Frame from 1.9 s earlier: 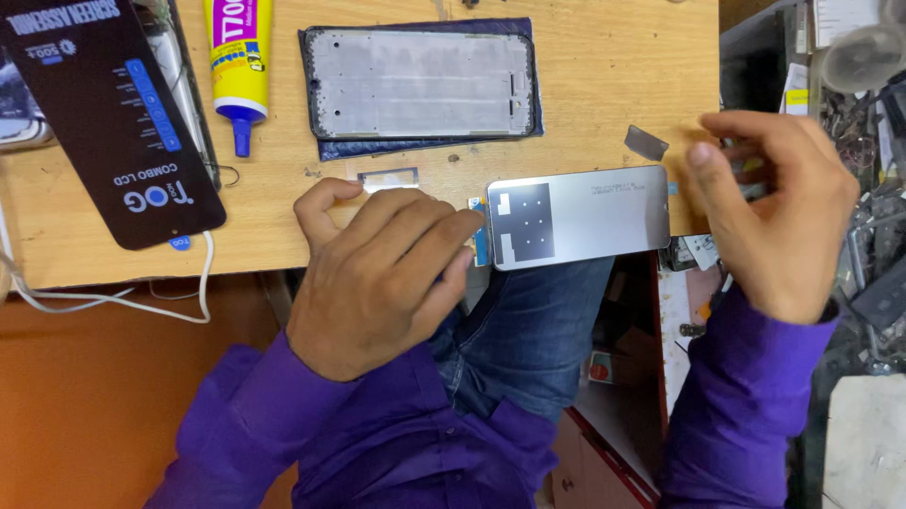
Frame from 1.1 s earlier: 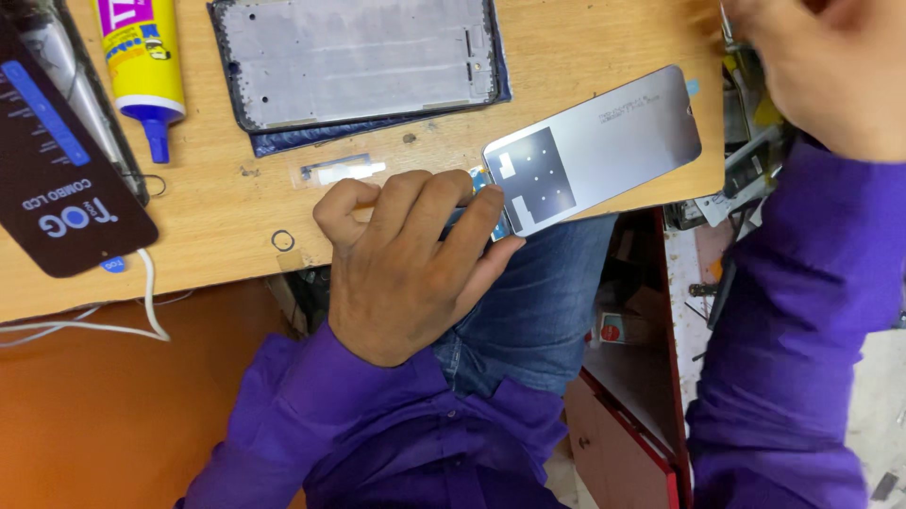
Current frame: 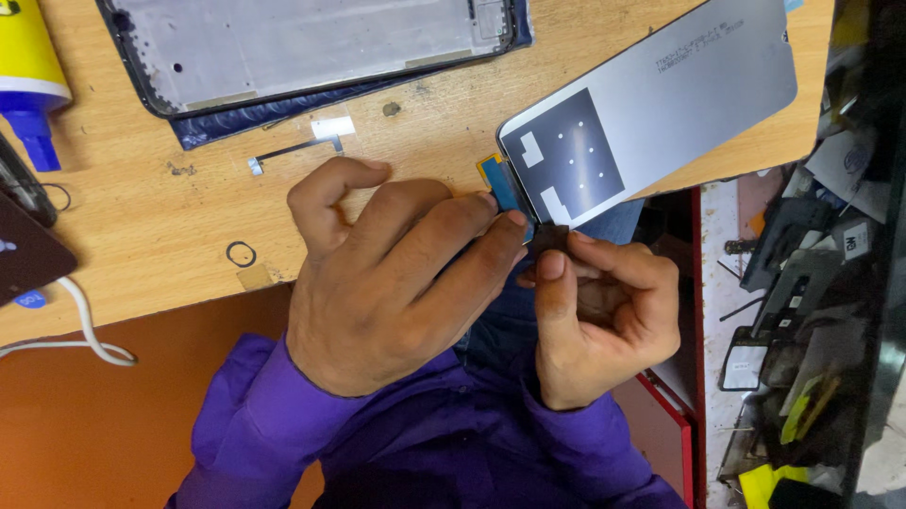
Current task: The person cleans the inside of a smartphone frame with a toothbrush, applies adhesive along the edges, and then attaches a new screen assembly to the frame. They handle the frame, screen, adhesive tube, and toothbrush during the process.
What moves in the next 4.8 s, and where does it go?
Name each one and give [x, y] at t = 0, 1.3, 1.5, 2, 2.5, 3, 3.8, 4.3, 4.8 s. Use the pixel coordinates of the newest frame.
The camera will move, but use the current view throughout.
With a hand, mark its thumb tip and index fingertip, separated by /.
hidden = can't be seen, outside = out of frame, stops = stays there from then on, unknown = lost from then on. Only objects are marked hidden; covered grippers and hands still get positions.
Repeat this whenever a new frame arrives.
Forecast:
replacement screen with silver back: [648, 107] [639, 111] [639, 112] [640, 113] [641, 112] [643, 111] [640, 113] [654, 137] [665, 165]
small dark metal blade: [549, 240] [544, 239] [545, 238] [546, 239] [542, 236] [541, 235] [532, 239] outside outside
blue peel-off backing strip: [504, 189] [504, 189] [504, 189] [504, 189] [504, 189] [504, 189] [504, 189] [499, 189] [518, 225]
left hand: [492, 247]/[513, 228] [489, 241]/[508, 232] [490, 244]/[509, 235] [490, 246]/[512, 232] [494, 245]/[512, 232] [499, 250]/[510, 229] [506, 261]/[506, 228] [515, 244]/[507, 240] [506, 197]/[487, 200]
right hand: [555, 251]/[581, 254] [549, 249]/[571, 253] [551, 250]/[569, 254] [551, 249]/[573, 256] [551, 248]/[572, 256] [544, 251]/[571, 259] [532, 269]/[560, 250] [787, 29]/outside [577, 216]/[575, 198]

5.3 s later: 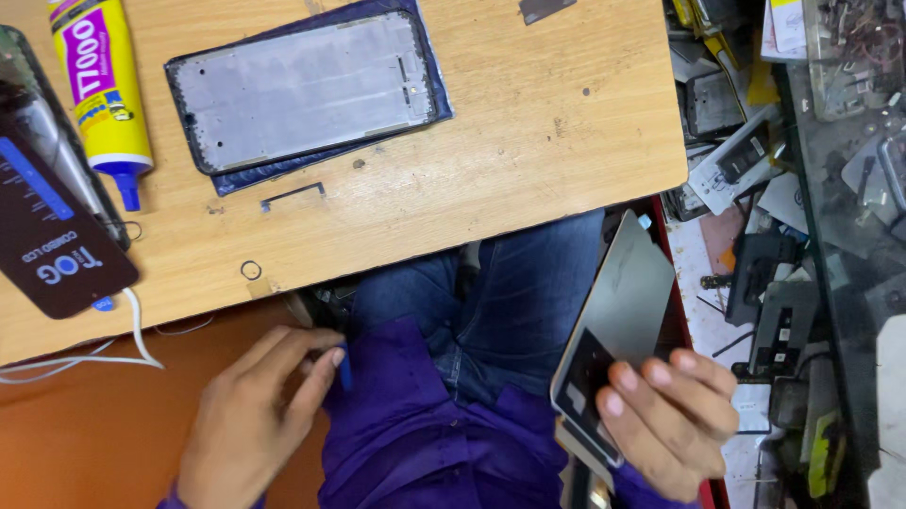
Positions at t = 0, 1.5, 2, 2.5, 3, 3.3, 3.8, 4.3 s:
replacement screen with silver back: [614, 339] [492, 402] [491, 402] [493, 410] [512, 389] [534, 384] [518, 335] [510, 201]
left hand: [325, 355]/[319, 337] [481, 372]/[495, 356] [480, 368]/[485, 337] [494, 365]/[490, 360] [509, 371]/[507, 350] [529, 398]/[537, 346] [509, 341]/[517, 295] [512, 272]/[527, 138]
right hand: [564, 408]/[597, 391] [524, 337]/[520, 338] [520, 353]/[517, 346] [520, 366]/[517, 353] [527, 366]/[529, 352] [548, 371]/[554, 358] [551, 350]/[550, 342] [681, 178]/[657, 147]

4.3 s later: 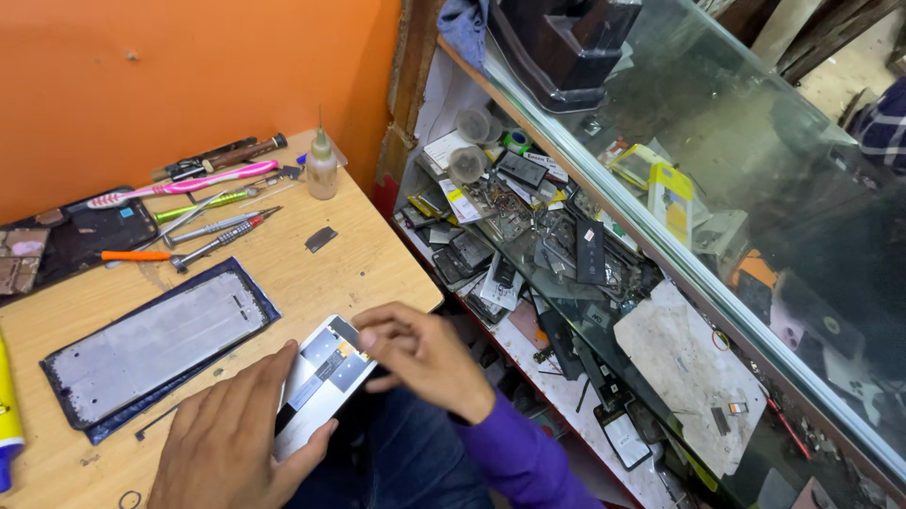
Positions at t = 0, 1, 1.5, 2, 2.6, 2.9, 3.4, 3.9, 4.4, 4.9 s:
replacement screen with silver back: [317, 387] [309, 365] [305, 365] [308, 371] [286, 376] [286, 376] [286, 376] [347, 403] [388, 443] [388, 442]
piece of clear tape: hidden hidden hidden hidden [361, 468] [362, 445] [396, 432] [431, 419] [468, 404] [437, 393]
left hand: [325, 433]/[287, 345] [314, 408]/[290, 352] [313, 406]/[285, 351] [311, 409]/[282, 354] [350, 491]/[353, 499] [345, 475]/[346, 481] [359, 435]/[310, 379] [358, 448]/[313, 360] [379, 470]/[358, 404] [376, 465]/[356, 401]
right hand: [373, 326]/[363, 316] [680, 2]/[666, 1] [640, 42]/[645, 51] [672, 114]/[677, 103] [388, 447]/[376, 475] [401, 452]/[396, 435] [456, 397]/[452, 395] [436, 445]/[433, 443] [489, 421]/[483, 410] [466, 402]/[455, 390]

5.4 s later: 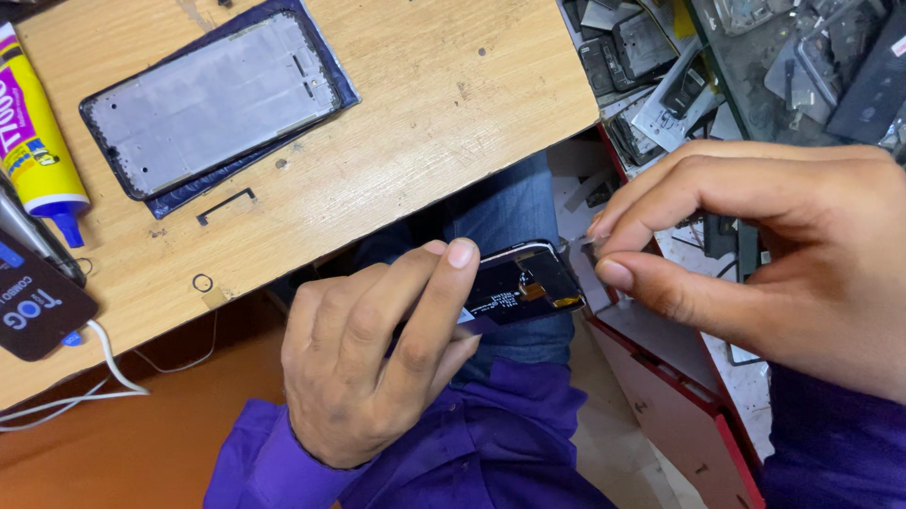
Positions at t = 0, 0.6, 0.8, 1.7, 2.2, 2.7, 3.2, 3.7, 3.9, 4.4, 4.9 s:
replacement screen with silver back: [493, 291] [492, 291] [492, 290] [495, 286] [493, 286] [491, 288] [462, 290] [469, 297] [473, 299] [471, 311] [498, 336]
piece of clear tape: [578, 253] [572, 249] [571, 249] [566, 256] [553, 258] [535, 268] [518, 257] [522, 274] [522, 278] [508, 290] hidden
left hand: [477, 312]/[467, 250] [472, 310]/[464, 247] [472, 310]/[463, 247] [469, 316]/[457, 244] [467, 311]/[452, 242] [464, 302]/[456, 248] [457, 297]/[486, 277] [448, 304]/[464, 288] [448, 310]/[464, 297] [465, 322]/[425, 292] [512, 394]/[449, 304]
right hand: [617, 278]/[614, 254] [610, 276]/[607, 255] [605, 279]/[603, 254] [610, 260]/[591, 238] [575, 252]/[568, 239] [556, 251]/[566, 228] [537, 254]/[596, 219] [533, 266]/[547, 237] [526, 273]/[547, 243] [532, 293]/[536, 268] [522, 340]/[556, 290]

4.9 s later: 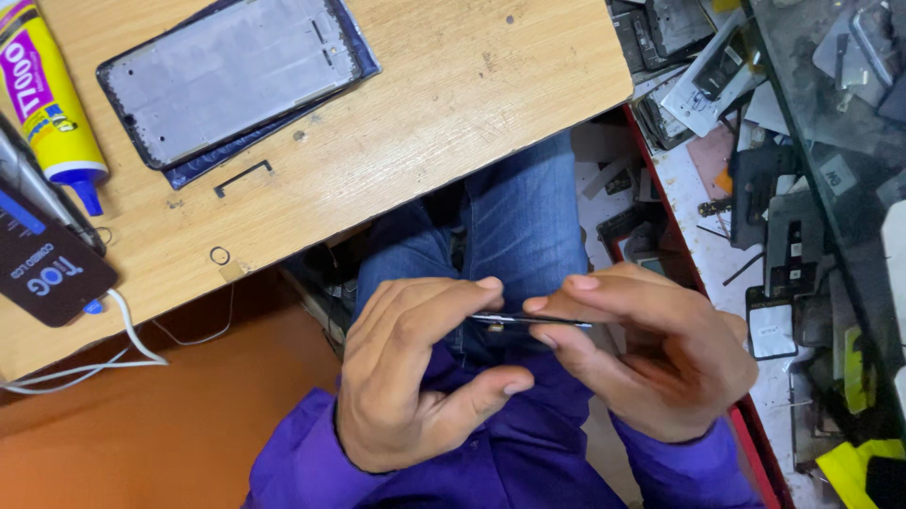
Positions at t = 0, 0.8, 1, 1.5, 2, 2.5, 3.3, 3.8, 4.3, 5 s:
replacement screen with silver back: [524, 321] [535, 350] [537, 348] [507, 312] [503, 304] [506, 343] [507, 327] [506, 339] [523, 317] [565, 358]
left hand: [541, 382]/[484, 285] [521, 368]/[505, 336] [524, 366]/[504, 336] [542, 364]/[511, 339] [539, 357]/[521, 335] [516, 350]/[490, 331] [498, 314]/[494, 273] [497, 320]/[498, 287] [486, 345]/[488, 318] [407, 347]/[395, 262]
right hand: [552, 326]/[596, 277] [575, 343]/[675, 255] [577, 341]/[660, 260] [564, 336]/[604, 336] [562, 332]/[581, 329] [524, 354]/[557, 308] [534, 300]/[542, 270] [535, 305]/[536, 277] [581, 278]/[582, 250] [652, 374]/[532, 335]

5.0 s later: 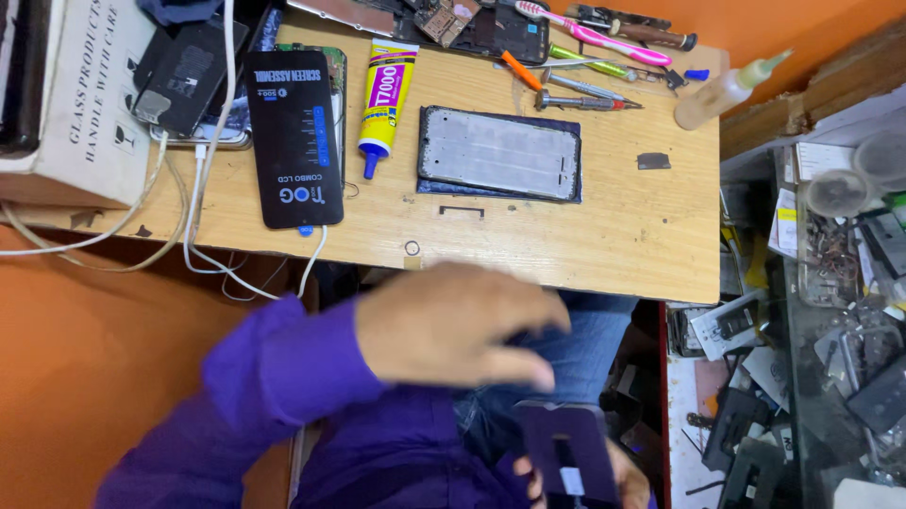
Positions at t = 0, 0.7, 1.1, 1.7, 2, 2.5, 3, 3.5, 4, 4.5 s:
replacement screen with silver back: [569, 464] [627, 416] [700, 253] [574, 155] stops
gray phone frame with black rim: [498, 153] [503, 150] [508, 127] [525, 223] [589, 277] [548, 257] [538, 273] [523, 272] [521, 277] [516, 276]
left hand: [534, 375]/[542, 315] [442, 197]/[433, 96] [470, 186]/[460, 58] [462, 290]/[441, 145] [495, 319]/[517, 200] [491, 248]/[478, 209] [491, 265]/[481, 240] [488, 262]/[480, 242] [490, 271]/[483, 246] [484, 263]/[482, 250]
right hand: outside/[544, 433] [676, 461]/[614, 380] [772, 273]/[703, 240] [705, 141]/[658, 133] [630, 282]/[660, 246] [574, 268]/[609, 255] [547, 270]/[576, 243] [529, 261]/[543, 244] [526, 270]/[536, 245] [522, 264]/[524, 246]

